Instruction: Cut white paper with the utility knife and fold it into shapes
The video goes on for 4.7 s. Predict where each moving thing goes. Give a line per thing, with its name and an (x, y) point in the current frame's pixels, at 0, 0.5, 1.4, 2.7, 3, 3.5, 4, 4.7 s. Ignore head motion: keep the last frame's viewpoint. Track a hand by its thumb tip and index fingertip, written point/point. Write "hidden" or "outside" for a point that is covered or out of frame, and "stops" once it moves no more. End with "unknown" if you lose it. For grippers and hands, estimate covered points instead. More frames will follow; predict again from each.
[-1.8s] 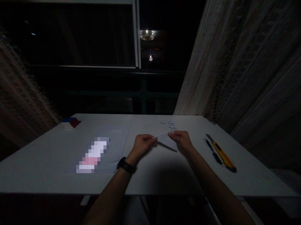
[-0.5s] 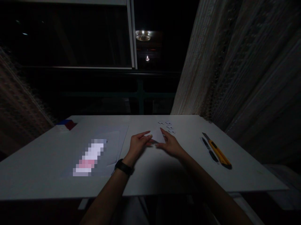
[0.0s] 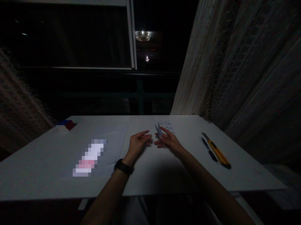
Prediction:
folded white paper: (159, 133) (155, 135) (156, 134) (154, 143) (154, 144) (157, 136) (148, 134) (151, 139)
left hand: (152, 137)/(149, 131) (153, 139)/(150, 130) (147, 136)/(144, 132) (152, 144)/(151, 139) (151, 144)/(151, 140) (142, 132)/(141, 132) (145, 133)/(143, 135) (150, 135)/(147, 131)
right hand: (161, 138)/(160, 128) (158, 143)/(159, 129) (163, 138)/(163, 130) (161, 146)/(158, 141) (161, 147)/(158, 142) (164, 138)/(161, 133) (154, 150)/(151, 135) (156, 140)/(154, 140)

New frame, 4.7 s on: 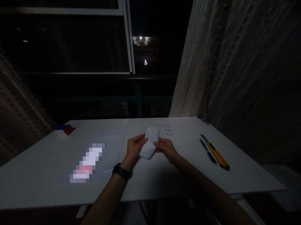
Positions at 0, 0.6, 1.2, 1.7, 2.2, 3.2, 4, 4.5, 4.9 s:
folded white paper: (150, 142) (153, 139) (159, 140) (159, 140) (159, 143) (160, 146) (161, 152) stops
left hand: (148, 139)/(146, 134) (152, 142)/(149, 135) (152, 141)/(151, 135) (152, 142)/(154, 136) (152, 143)/(155, 137) (155, 143)/(155, 140) (157, 140)/(157, 136) stops
right hand: (155, 143)/(153, 143) (157, 139)/(156, 140) (158, 140)/(156, 137) (157, 140)/(157, 137) (164, 135)/(163, 131) (163, 135)/(162, 134) (160, 143)/(160, 142) (160, 140)/(160, 136) (160, 141)/(160, 135)

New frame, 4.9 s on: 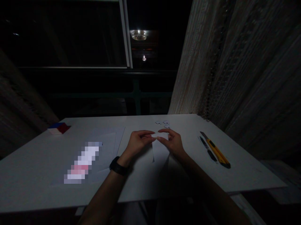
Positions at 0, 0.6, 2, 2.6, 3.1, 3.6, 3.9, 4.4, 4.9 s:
folded white paper: (160, 151) (160, 151) (160, 151) (159, 150) (159, 150) (157, 144) (158, 146) (160, 148) (161, 150)
left hand: (156, 139)/(155, 134) (156, 139)/(155, 134) (156, 136)/(155, 134) (153, 134)/(152, 132) (153, 135)/(152, 132) (150, 130)/(149, 128) (151, 132)/(150, 129) (153, 136)/(152, 134) (153, 138)/(153, 135)
right hand: (158, 139)/(159, 133) (158, 139)/(158, 133) (158, 138)/(159, 132) (161, 134)/(162, 139) (162, 133)/(162, 138) (159, 136)/(162, 142) (160, 134)/(161, 140) stops

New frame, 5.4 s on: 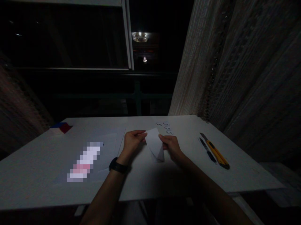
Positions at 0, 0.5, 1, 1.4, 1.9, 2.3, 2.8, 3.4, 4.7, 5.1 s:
folded white paper: (155, 144) (153, 143) (153, 143) (155, 139) (157, 135) (157, 134) (154, 134) (154, 133) (155, 135) (154, 140)
left hand: (148, 134)/(146, 132) (145, 133)/(143, 130) (145, 132)/(143, 129) (150, 135)/(152, 137) (153, 135)/(152, 131) (152, 137)/(151, 131) (149, 135)/(148, 130) (148, 135)/(146, 129) (150, 136)/(148, 131) (151, 136)/(150, 134)
right hand: (160, 135)/(161, 143) (157, 138)/(158, 144) (157, 139)/(158, 143) (161, 135)/(160, 140) (164, 133)/(161, 137) (163, 134)/(160, 136) (160, 135)/(156, 137) (159, 135)/(155, 137) (157, 139)/(157, 142) (157, 138)/(158, 142)

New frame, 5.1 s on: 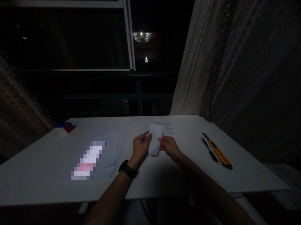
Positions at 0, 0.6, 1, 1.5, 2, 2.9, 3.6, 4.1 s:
folded white paper: (155, 139) (157, 139) (156, 137) (158, 132) (157, 132) stops
left hand: (152, 135)/(151, 133) (154, 137)/(153, 141) (151, 134)/(151, 136) (152, 137)/(152, 130) (149, 135)/(150, 131) stops
right hand: (158, 138)/(160, 142) (160, 138)/(162, 141) (160, 137)/(161, 141) (162, 135)/(161, 138) (160, 136)/(159, 139) (156, 138)/(157, 142) (155, 140)/(156, 144) (153, 142)/(155, 146)

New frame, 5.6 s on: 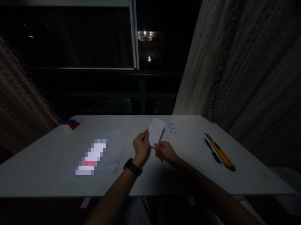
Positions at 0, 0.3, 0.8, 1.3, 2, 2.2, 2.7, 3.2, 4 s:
folded white paper: (156, 132) (156, 132) (159, 133) (157, 134) (159, 147) (160, 157) (159, 162) (155, 158) (155, 159)
left hand: (148, 133)/(149, 130) (148, 133)/(149, 129) (153, 133)/(152, 129) (151, 133)/(150, 131) (148, 130)/(154, 136) (157, 147)/(157, 145) (160, 153)/(159, 153) (155, 150)/(155, 150) (159, 147)/(158, 149)
right hand: (153, 144)/(156, 151) (153, 144)/(156, 150) (158, 140)/(156, 143) (159, 138)/(157, 141) (164, 142)/(163, 145) (164, 149)/(164, 151) (163, 153)/(162, 156) (170, 151)/(168, 154) (162, 140)/(163, 144)

